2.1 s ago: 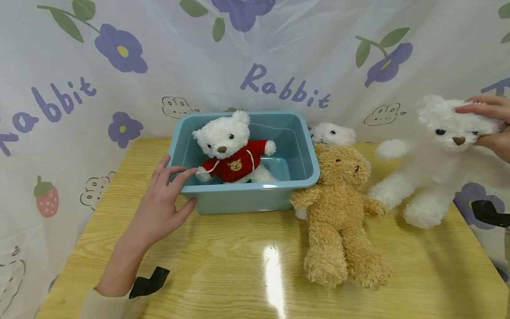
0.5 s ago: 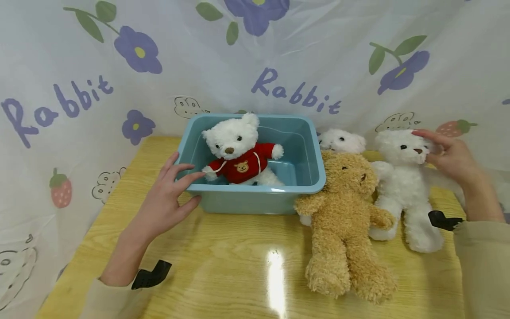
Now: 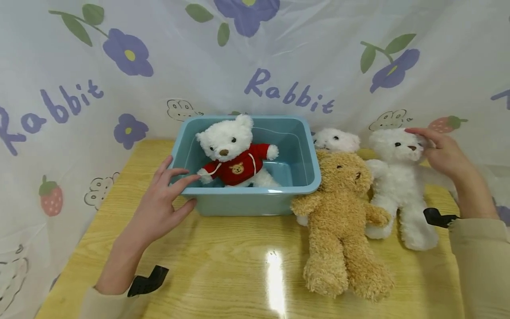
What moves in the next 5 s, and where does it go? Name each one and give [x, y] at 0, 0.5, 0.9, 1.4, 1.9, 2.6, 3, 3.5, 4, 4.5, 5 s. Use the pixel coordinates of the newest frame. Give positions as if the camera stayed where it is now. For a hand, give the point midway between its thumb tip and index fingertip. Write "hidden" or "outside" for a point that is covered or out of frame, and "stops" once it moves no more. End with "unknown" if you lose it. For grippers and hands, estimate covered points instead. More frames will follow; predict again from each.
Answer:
right hand: [407, 138] [411, 139] [416, 140] [421, 137] [368, 109] [239, 122] [214, 132] [212, 144] [214, 147] [218, 149] [218, 143]

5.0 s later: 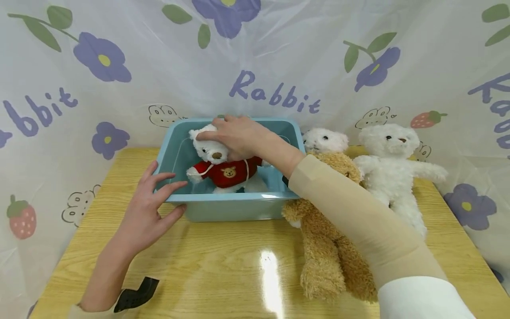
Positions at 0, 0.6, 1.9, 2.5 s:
white teddy bear in red hoodie: [229, 168] [228, 151] [283, 114] [314, 109]
right hand: [205, 148] [212, 124] [293, 79] [326, 69]

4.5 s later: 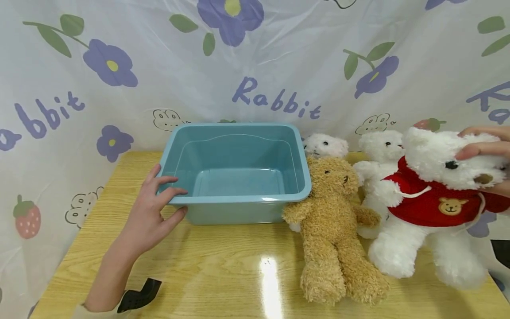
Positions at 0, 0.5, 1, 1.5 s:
white teddy bear in red hoodie: [442, 200] [423, 218] [415, 221] [414, 222]
right hand: [449, 172] [424, 191] [410, 194] [402, 192]

